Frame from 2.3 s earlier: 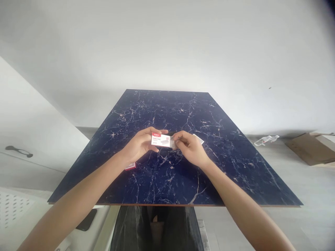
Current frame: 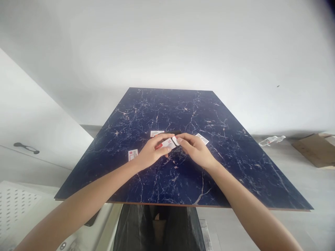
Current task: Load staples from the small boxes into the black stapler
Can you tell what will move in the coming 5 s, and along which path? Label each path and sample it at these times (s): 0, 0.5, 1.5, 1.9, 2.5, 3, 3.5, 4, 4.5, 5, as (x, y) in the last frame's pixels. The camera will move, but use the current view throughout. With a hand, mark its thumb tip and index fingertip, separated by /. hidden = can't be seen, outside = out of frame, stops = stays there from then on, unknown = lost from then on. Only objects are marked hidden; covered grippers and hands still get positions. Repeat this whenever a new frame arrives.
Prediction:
red and white staple box: (167, 144) (166, 145) (169, 159) (167, 160) stops
silver strip of staples: hidden hidden hidden (183, 135) (170, 144) (171, 143) (186, 138) (184, 140) stops
left hand: (172, 148)/(175, 136) (172, 150)/(174, 136) (174, 161)/(177, 157) (173, 148)/(176, 142) (171, 143)/(168, 138) (169, 144)/(170, 140) (156, 132)/(155, 125) (157, 134)/(159, 130) (158, 145)/(160, 134) (158, 144)/(161, 132)
right hand: (179, 138)/(173, 139) (176, 140)/(173, 140) (196, 133)/(193, 126) (185, 135)/(187, 124) (173, 146)/(171, 147) (174, 146)/(174, 144) (187, 139)/(185, 138) (190, 140)/(186, 140) (193, 142)/(189, 143) (190, 145)/(187, 145)

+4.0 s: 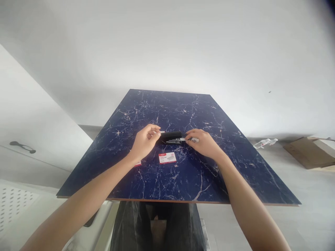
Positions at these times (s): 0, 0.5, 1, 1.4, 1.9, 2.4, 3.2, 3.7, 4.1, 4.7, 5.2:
black stapler with orange button: (171, 137) (168, 138) (169, 138) (166, 156) (166, 159) (167, 156) (166, 144) (167, 144) (165, 145) (173, 146) (173, 146)
red and white staple box: (167, 158) (167, 158) (167, 158) (167, 158) (167, 158) (167, 158) (167, 158) (167, 158) (167, 158) (158, 169) (154, 169)
red and white staple box: (162, 132) (162, 132) (162, 132) (162, 132) (162, 132) (162, 132) (162, 132) (162, 132) (162, 132) (155, 134) (158, 138)
left hand: (159, 133)/(161, 130) (159, 145)/(161, 134) (159, 143)/(162, 132) (159, 145)/(165, 142) (162, 146)/(173, 144) (160, 150)/(173, 143) (162, 145)/(159, 143) (161, 146)/(159, 143) (157, 148)/(163, 137) (155, 137)/(158, 129) (157, 142)/(161, 137)
right hand: (189, 140)/(186, 140) (193, 142)/(189, 142) (190, 144)/(187, 145) (180, 149)/(177, 150) (183, 151)/(173, 146) (178, 171)/(170, 157) (189, 152)/(185, 147) (187, 151)/(185, 149) (178, 162)/(178, 154) (167, 174)/(164, 166) (160, 178)/(152, 170)

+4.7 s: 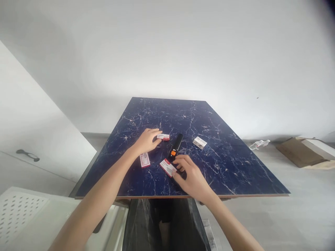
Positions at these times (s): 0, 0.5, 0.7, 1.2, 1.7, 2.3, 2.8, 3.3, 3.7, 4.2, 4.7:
red and white staple box: (168, 167) (164, 167) (161, 166) (161, 168) (161, 170) hidden hidden (175, 159) stops
red and white staple box: (163, 137) (165, 140) (166, 145) (167, 150) (166, 149) hidden hidden hidden hidden hidden hidden
red and white staple box: (145, 160) (145, 160) (145, 160) (145, 160) (144, 158) (166, 148) (172, 149) (172, 149) (175, 150) (174, 151) (174, 153)
small white staple box: (199, 143) (199, 143) (199, 143) (199, 143) (199, 143) (201, 142) (197, 143) (193, 144) (188, 146) (193, 142) (170, 141)
left hand: (162, 139)/(163, 132) (163, 145)/(167, 140) (166, 150)/(171, 141) (169, 156)/(173, 139) (144, 167)/(150, 149) (165, 158)/(174, 140) (173, 162)/(175, 136) (170, 160)/(174, 134) (174, 156)/(176, 145) (174, 164)/(175, 136) (163, 142)/(164, 132)
right hand: (176, 172)/(173, 164) (169, 176)/(162, 169) (165, 170)/(163, 159) (167, 177)/(164, 165) (161, 176)/(161, 169) (197, 141)/(198, 137) (197, 148)/(198, 139) (195, 149)/(193, 139) (191, 154)/(187, 145) (193, 145)/(195, 138) (171, 139)/(167, 134)

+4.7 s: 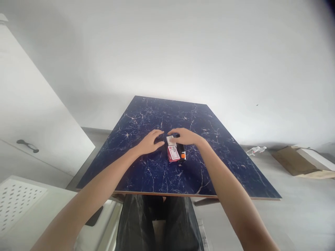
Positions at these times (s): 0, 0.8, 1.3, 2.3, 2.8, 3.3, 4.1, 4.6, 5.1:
black stapler with orange button: (182, 151) (183, 147) (183, 146) (187, 150) (190, 145) (229, 138) (247, 145) stops
red and white staple box: (174, 160) (174, 159) (174, 159) (176, 159) (178, 157) (197, 154) (223, 150) stops
red and white staple box: (174, 153) (173, 150) (173, 151) (174, 150) (177, 148) (196, 146) (225, 144) stops
small white staple box: (171, 141) (171, 138) (171, 138) (173, 139) (177, 139) (194, 138) (218, 137) stops
left hand: (164, 141)/(165, 132) (175, 159)/(176, 148) (171, 157)/(177, 152) (171, 162)/(175, 136) (177, 161)/(179, 136) unknown
right hand: (172, 139)/(168, 134) (182, 143)/(180, 145) (183, 142)/(182, 147) (183, 143)/(183, 148) (183, 148)/(185, 148) (220, 139)/(221, 143) (179, 136)/(178, 125) (182, 135)/(190, 122) (180, 140)/(185, 130)

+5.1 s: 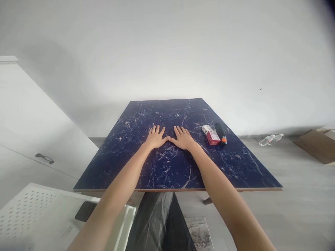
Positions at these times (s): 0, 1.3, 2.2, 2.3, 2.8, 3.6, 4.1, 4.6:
black stapler with orange button: (220, 134) (220, 134) (220, 134) (216, 132) (179, 130) (136, 133) stops
red and white staple box: (213, 142) (213, 142) (213, 142) (212, 142) (177, 141) (131, 141) hidden hidden
red and white staple box: (214, 136) (214, 136) (214, 136) (212, 136) (177, 135) (132, 136) (129, 130) (128, 131)
small white staple box: (207, 130) (207, 130) (207, 130) (206, 129) (174, 128) (134, 128) (137, 125) (136, 126)
left hand: (169, 137)/(164, 127) (159, 130)/(159, 136) (166, 135)/(166, 129) (168, 137)/(169, 130) (161, 132)/(163, 128) (134, 131)/(131, 133) (129, 128)/(131, 129) (128, 138)/(130, 128)
right hand: (168, 138)/(175, 127) (185, 128)/(182, 129) (217, 124)/(219, 124) (218, 129)/(217, 132) (181, 132)/(181, 129) (148, 133)/(146, 132) (135, 141)/(132, 141) (146, 137)/(144, 127)

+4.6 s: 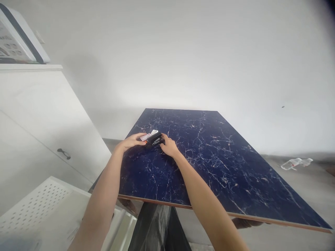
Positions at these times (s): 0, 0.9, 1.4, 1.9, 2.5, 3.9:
red and white staple box: (146, 137) (146, 137) (146, 137) (146, 136) (146, 136) (138, 132)
left hand: (146, 143)/(148, 133) (145, 143)/(147, 133) (145, 143)/(147, 133) (144, 138)/(145, 133) (145, 137)/(145, 134) (135, 129)/(135, 127)
right hand: (162, 144)/(161, 134) (163, 144)/(161, 136) (165, 142)/(162, 137) (170, 141)/(166, 139) (169, 139)/(166, 137) (165, 140)/(165, 139)

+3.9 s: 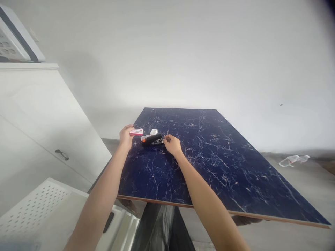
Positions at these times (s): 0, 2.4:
red and white staple box: (137, 132) (157, 133)
left hand: (133, 129)/(134, 127) (152, 132)/(150, 131)

